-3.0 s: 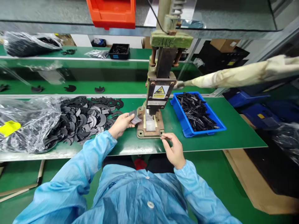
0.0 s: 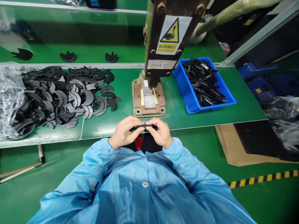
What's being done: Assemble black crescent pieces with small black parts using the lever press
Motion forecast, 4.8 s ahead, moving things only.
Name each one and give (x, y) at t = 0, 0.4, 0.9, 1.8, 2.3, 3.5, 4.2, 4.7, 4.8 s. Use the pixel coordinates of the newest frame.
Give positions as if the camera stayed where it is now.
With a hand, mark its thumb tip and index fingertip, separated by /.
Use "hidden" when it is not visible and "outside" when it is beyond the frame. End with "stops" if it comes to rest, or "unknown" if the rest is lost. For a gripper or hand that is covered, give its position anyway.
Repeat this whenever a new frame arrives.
tape-wrapped press lever: (234, 12) (234, 12) (221, 42) (204, 78) (204, 79) (203, 82) (205, 80) stops
small black plastic strip: (144, 126) (141, 96) (148, 93) hidden hidden hidden hidden hidden hidden
black crescent piece: hidden hidden hidden hidden (111, 74) (143, 94) (149, 95) stops
left hand: (143, 130)/(144, 125) (139, 100)/(139, 98) (144, 95)/(147, 94) (107, 90)/(109, 86) (109, 86)/(111, 83) (150, 89)/(142, 91) (151, 94)/(148, 92) (114, 73)/(108, 72) (118, 75)/(109, 72)
right hand: (146, 127)/(145, 124) (201, 102)/(206, 91) unknown

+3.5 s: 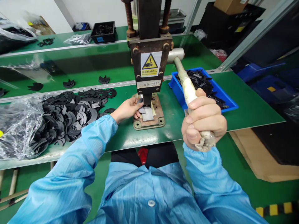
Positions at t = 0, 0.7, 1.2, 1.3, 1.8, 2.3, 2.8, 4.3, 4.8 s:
tape-wrapped press lever: (190, 93) (191, 91) (190, 91) (189, 90) (189, 91) (189, 91) (189, 90) (191, 92) (211, 75)
black crescent piece: hidden hidden hidden hidden (122, 96) (122, 107) (125, 102) (136, 108) (133, 111)
left hand: (146, 103)/(139, 105) (147, 107)/(144, 106) (115, 92)/(110, 91) (119, 93)/(111, 91) (124, 100)/(124, 96) (121, 110)/(124, 107) (128, 107)/(127, 106) (144, 105)/(138, 108) (140, 105)/(134, 111)
right hand: (188, 130)/(192, 129) (187, 129)/(192, 130) (188, 128)/(191, 129) (188, 128)/(191, 129) (189, 130)/(192, 129) (188, 131)/(191, 128) (187, 129)/(191, 128) (187, 127)/(194, 127) (210, 110)/(237, 78)

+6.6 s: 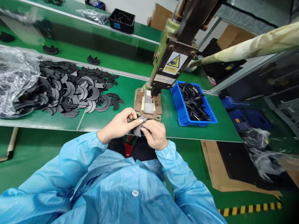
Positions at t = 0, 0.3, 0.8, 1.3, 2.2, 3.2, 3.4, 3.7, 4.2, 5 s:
tape-wrapped press lever: (243, 50) (243, 50) (243, 50) (243, 50) (243, 50) (243, 50) (243, 50) (243, 50) (243, 50) (262, 60)
black crescent piece: (142, 125) (140, 116) (139, 64) stops
black crescent piece: (138, 127) (138, 115) (139, 64) stops
small black plastic strip: hidden hidden hidden hidden (205, 102) (153, 127) (150, 126) (147, 129) (147, 134) (151, 100)
left hand: (142, 120)/(135, 120) (141, 111)/(133, 115) (137, 71)/(134, 70) (125, 108)/(125, 100) (122, 109)/(121, 105) (146, 129)/(154, 127) (146, 129)/(149, 126) (143, 130)/(145, 127) (147, 134)/(144, 135) (148, 101)/(149, 102)
right hand: (142, 129)/(141, 128) (156, 125)/(155, 119) (170, 123)/(168, 121) (169, 125)/(167, 122) (202, 104)/(200, 102) (155, 126)/(154, 127) (153, 128)/(151, 126) (150, 132)/(150, 127) (150, 135)/(146, 130) outside/(272, 48)

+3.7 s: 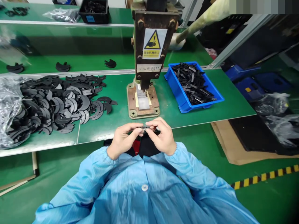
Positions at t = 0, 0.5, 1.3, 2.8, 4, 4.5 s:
tape-wrapped press lever: (213, 15) (213, 15) outside (193, 75) stops
small black plastic strip: (144, 128) (145, 133) (143, 94) hidden hidden hidden
black crescent piece: hidden hidden hidden (114, 100) (139, 97) (143, 96)
left hand: (141, 129)/(143, 126) (144, 134)/(142, 134) (141, 96)/(142, 97) (112, 101)/(113, 101) (143, 95)/(140, 95) (134, 88)/(130, 91)
right hand: (148, 130)/(146, 125) (149, 133)/(142, 130) unknown

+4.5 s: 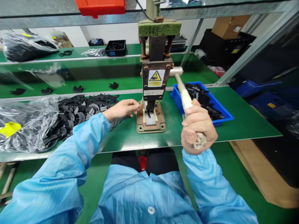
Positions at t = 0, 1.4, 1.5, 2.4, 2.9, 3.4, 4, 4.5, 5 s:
tape-wrapped press lever: (186, 101) (185, 101) (186, 101) (194, 93) (227, 44) stops
small black plastic strip: hidden hidden hidden hidden (143, 121) (148, 134) (145, 136) (150, 139) hidden
black crescent piece: (149, 113) (149, 113) (149, 113) (149, 113) (141, 121) (145, 135) (133, 141) (134, 143) (131, 98)
black crescent piece: hidden (139, 110) (140, 110) (141, 109) (117, 123) (108, 142) (115, 149) (125, 147) (129, 97)
left hand: (141, 107)/(138, 109) (145, 111)/(141, 111) (145, 110)/(142, 111) (147, 111)/(142, 114) (139, 117)/(135, 123) (144, 131)/(137, 136) (139, 132)/(132, 133) (145, 133)/(139, 133) (131, 94)/(127, 95)
right hand: (187, 129)/(186, 131) (187, 128)/(186, 130) (187, 129)/(186, 130) (202, 112)/(206, 101) (154, 121)/(158, 111) (143, 135)/(145, 134) (144, 139)/(143, 137) (147, 141)/(145, 137) (169, 130)/(169, 126)

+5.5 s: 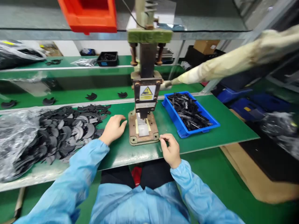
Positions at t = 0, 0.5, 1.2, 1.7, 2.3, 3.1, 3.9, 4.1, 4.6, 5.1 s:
tape-wrapped press lever: (227, 64) (227, 64) (227, 64) (227, 64) (227, 64) (192, 94) (176, 110) stops
small black plastic strip: hidden (192, 114) (178, 132) (142, 160) (143, 157) (139, 122) hidden hidden hidden hidden
black crescent piece: (114, 130) (114, 130) (114, 130) (114, 130) (114, 130) (114, 130) (115, 128) (117, 125) (117, 124) (126, 126)
left hand: (125, 122)/(124, 120) (125, 142)/(125, 138) (127, 145)/(126, 139) (139, 165)/(141, 159) (143, 158)/(142, 152) (137, 124)/(138, 124) (114, 132)/(113, 125) (116, 129)/(114, 127) (115, 124)/(116, 124) (129, 124)/(123, 125)
right hand: (161, 140)/(159, 137) (189, 116)/(189, 113) (177, 134)/(178, 131) (145, 162)/(144, 159) (149, 156)/(144, 152) (195, 109)/(191, 111) (174, 140)/(174, 141) stops

